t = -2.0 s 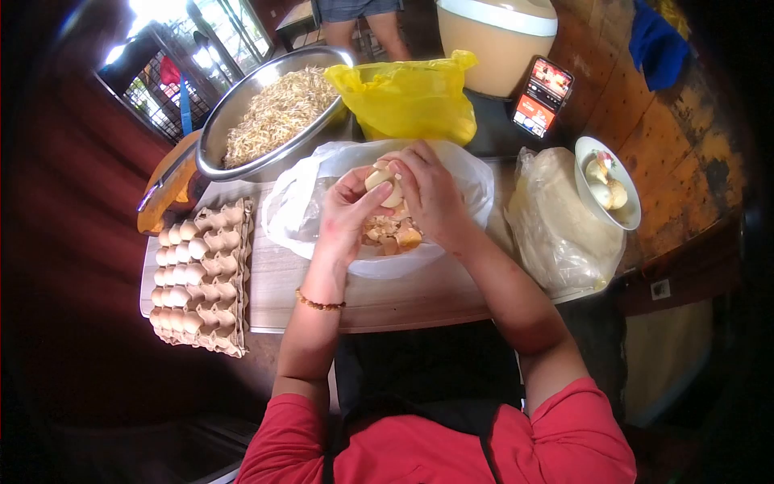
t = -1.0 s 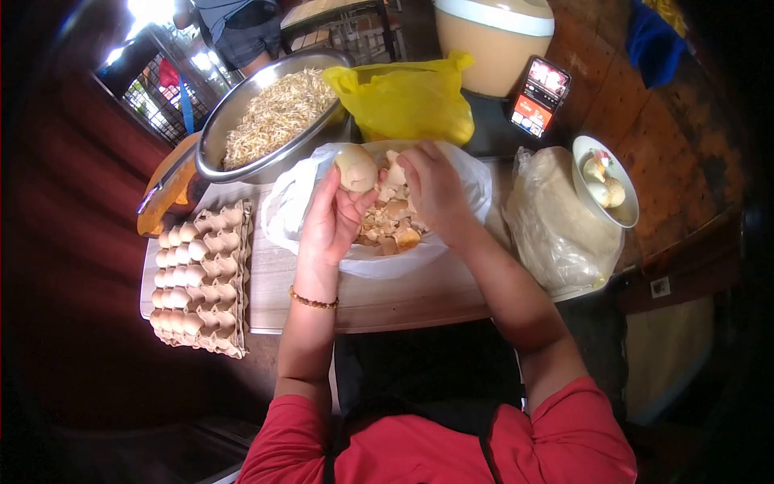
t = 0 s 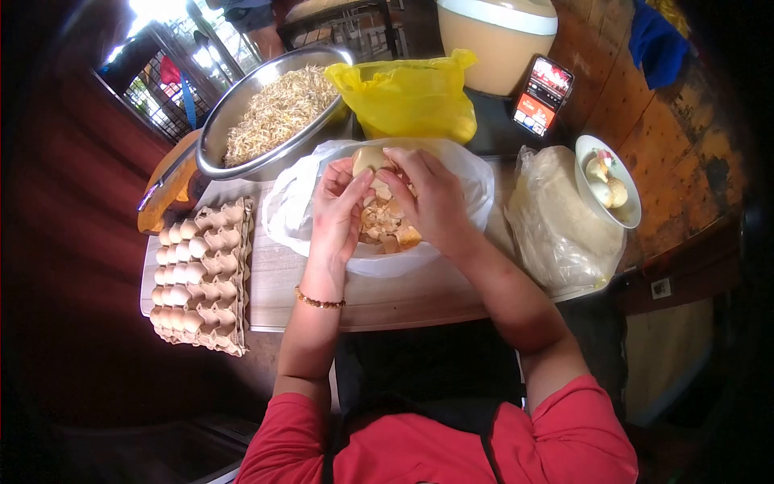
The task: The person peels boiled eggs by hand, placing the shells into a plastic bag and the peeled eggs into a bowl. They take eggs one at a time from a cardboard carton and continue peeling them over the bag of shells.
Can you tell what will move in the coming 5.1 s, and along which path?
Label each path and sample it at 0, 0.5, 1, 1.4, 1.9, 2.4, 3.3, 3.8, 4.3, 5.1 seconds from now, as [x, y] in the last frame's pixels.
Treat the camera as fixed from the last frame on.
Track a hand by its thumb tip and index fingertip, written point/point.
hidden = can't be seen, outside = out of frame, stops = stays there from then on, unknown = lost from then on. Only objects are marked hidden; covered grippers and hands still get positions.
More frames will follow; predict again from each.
boiled egg (yellowish, partly peeled): [371, 162] [371, 164] [372, 162] [352, 157] [380, 168] [380, 169] [368, 166] [368, 166] [374, 167] [343, 158]
left hand: [364, 169]/[360, 158] [357, 168]/[359, 149] [349, 162]/[364, 149] [344, 163]/[347, 143] [387, 184]/[366, 140] [374, 178]/[364, 142] [369, 172]/[358, 145] [372, 176]/[361, 146] [366, 171]/[362, 144] [325, 161]/[339, 138]
right hand: [387, 169]/[391, 154] [407, 153]/[409, 145] [406, 152]/[409, 145] [416, 145]/[420, 140] [392, 160]/[396, 147] [409, 152]/[407, 148] [388, 169]/[390, 153] [389, 169]/[389, 156] [405, 158]/[407, 154] [389, 181]/[388, 171]

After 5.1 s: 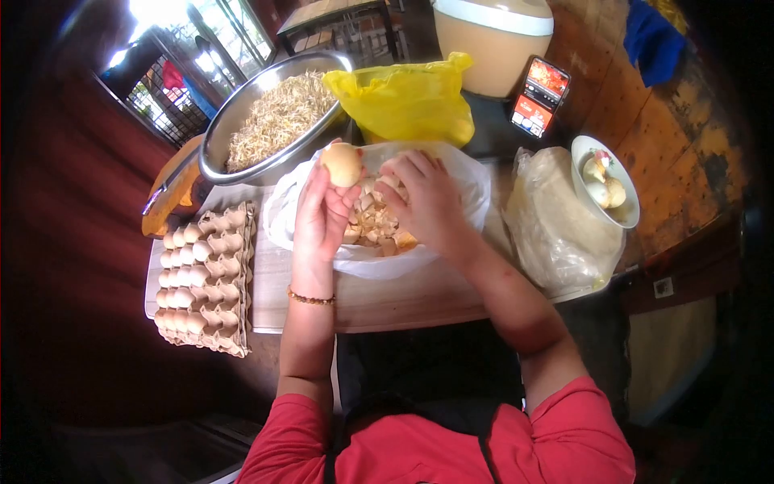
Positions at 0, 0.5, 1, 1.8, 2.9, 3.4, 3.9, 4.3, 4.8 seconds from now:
boiled egg (yellowish, partly peeled): [341, 163] [385, 13] [408, 80] hidden hidden hidden hidden hidden hidden
boiled egg (pale shell): [198, 275] [198, 275] [196, 276] [192, 278] [285, 257] [384, 171] [373, 182] [369, 182] [364, 176]
left hand: [323, 166]/[337, 143] [393, 16]/outside [402, 93]/[369, 74] [195, 270]/[185, 261] [296, 262]/[277, 232] [368, 162]/[387, 154] [364, 177]/[379, 166] [366, 176]/[379, 164] [361, 174]/[373, 160]
right hand: [385, 185]/[384, 175] [379, 216]/[389, 210] [364, 213]/[385, 192] [390, 185]/[388, 162] [364, 207]/[371, 177] [384, 192]/[383, 138] [375, 199]/[372, 149] [380, 186]/[373, 149] [381, 178]/[374, 150]

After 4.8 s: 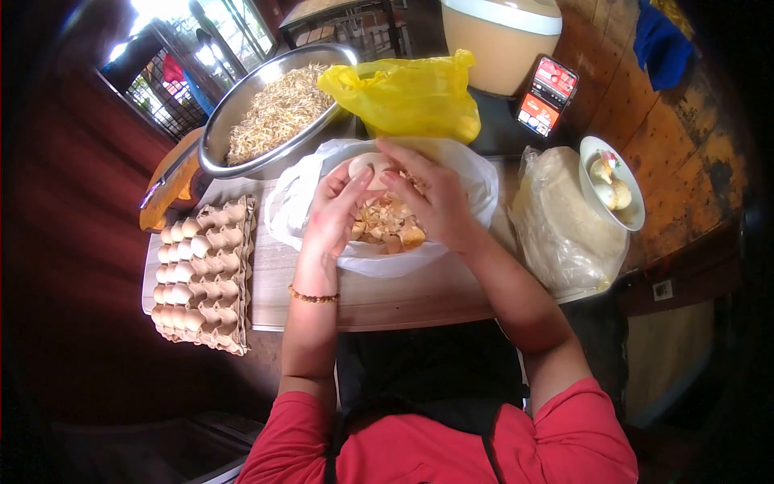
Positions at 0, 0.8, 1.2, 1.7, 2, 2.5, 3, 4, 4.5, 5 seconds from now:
boiled egg (pale shell): [371, 171] [362, 166] [369, 170] [358, 164] [367, 172] [361, 164] [382, 165] [388, 169] stops
left hand: [367, 169]/[380, 155] [353, 159]/[364, 147] [353, 161]/[368, 155] [340, 157]/[354, 146] [347, 161]/[366, 154] [345, 159]/[358, 151] [376, 176]/[373, 153] [375, 176]/[384, 161] [384, 179]/[386, 163] [365, 171]/[381, 159]
right hand: [389, 174]/[382, 145] [390, 178]/[394, 170] [391, 180]/[394, 166] [385, 182]/[388, 173] [386, 183]/[390, 170] [384, 182]/[388, 172] [392, 170]/[395, 143] [429, 146]/[426, 138] [405, 159]/[402, 148] [411, 156]/[408, 148]

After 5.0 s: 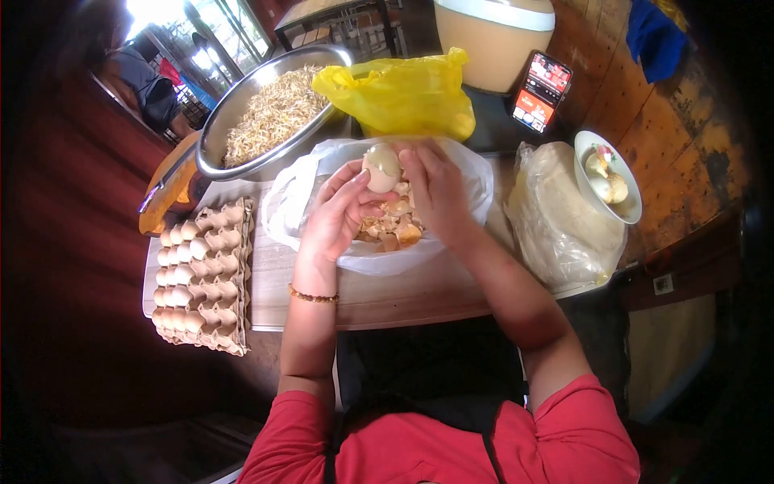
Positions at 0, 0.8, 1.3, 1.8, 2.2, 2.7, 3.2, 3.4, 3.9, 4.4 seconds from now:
boiled egg (pale shell): [381, 168] [389, 177] [384, 174] [382, 175] [372, 161] [385, 175] [386, 183] [384, 187] [378, 185] [352, 172]
left hand: [359, 169]/[375, 157] [377, 185]/[389, 166] [361, 179]/[381, 161] [362, 172]/[376, 159] [338, 164]/[363, 151] [372, 176]/[386, 166] [372, 170]/[388, 171] [371, 176]/[382, 170] [364, 175]/[382, 167] [348, 161]/[361, 150]
right hand: [404, 154]/[401, 146] [406, 153]/[394, 148] [412, 145]/[413, 148] [413, 144]/[417, 146] [394, 158]/[395, 144] [397, 162]/[392, 153] [396, 161]/[399, 155] [405, 152]/[411, 147] [421, 143]/[423, 140] [392, 172]/[389, 156]

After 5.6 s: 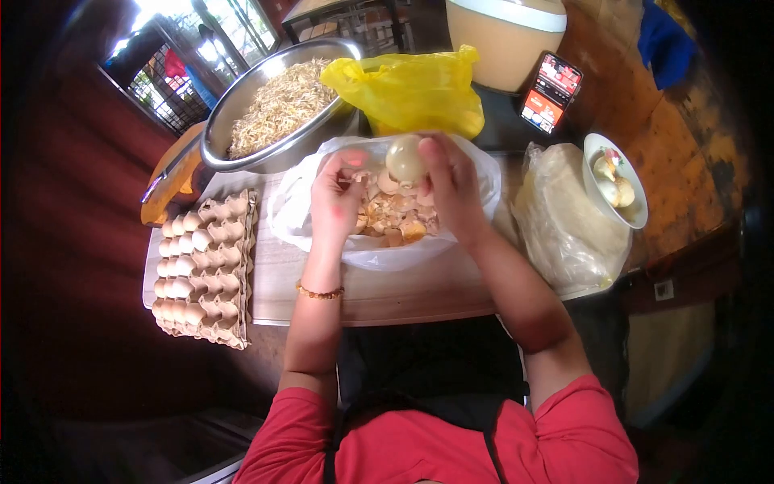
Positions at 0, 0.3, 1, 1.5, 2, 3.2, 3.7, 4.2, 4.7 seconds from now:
boiled egg (pale shell): [406, 160] [404, 161] [397, 170] [391, 174] [388, 171] [391, 175] [386, 172] stops
left hand: [365, 169]/[366, 158] [376, 187]/[381, 175] [385, 180]/[387, 152] [397, 181]/[392, 153] [394, 182]/[387, 149] [396, 188]/[392, 151] [393, 183]/[384, 144] stops
right hand: [413, 143]/[407, 147] [417, 140]/[418, 154] [406, 153]/[415, 158] [405, 156]/[410, 155] [401, 157]/[400, 153] [403, 157]/[402, 152] [403, 153]/[396, 149] [401, 157]/[396, 145] [407, 155]/[400, 145]

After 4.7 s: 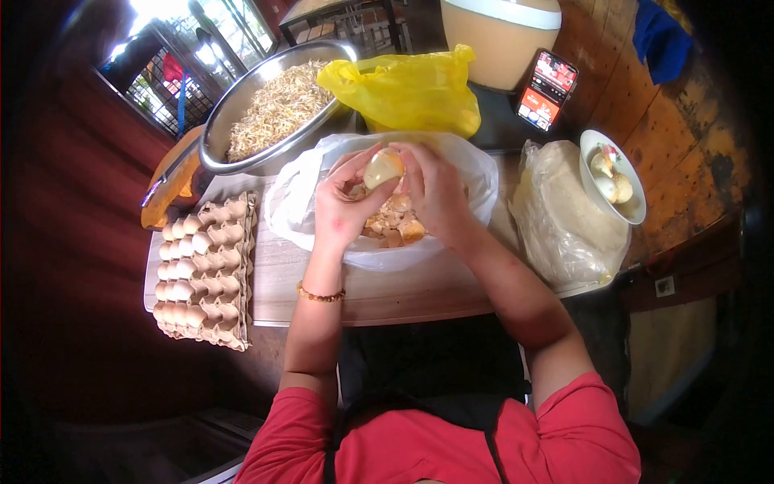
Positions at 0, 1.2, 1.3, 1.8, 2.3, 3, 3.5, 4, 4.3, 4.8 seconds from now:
left hand: [391, 180]/[380, 144] [393, 179]/[384, 146] [393, 178]/[384, 144] [394, 183]/[383, 145] [391, 182]/[381, 144] [365, 164]/[366, 145] [387, 170]/[381, 148] [386, 172]/[376, 150] [383, 170]/[377, 146] [376, 170]/[369, 146]

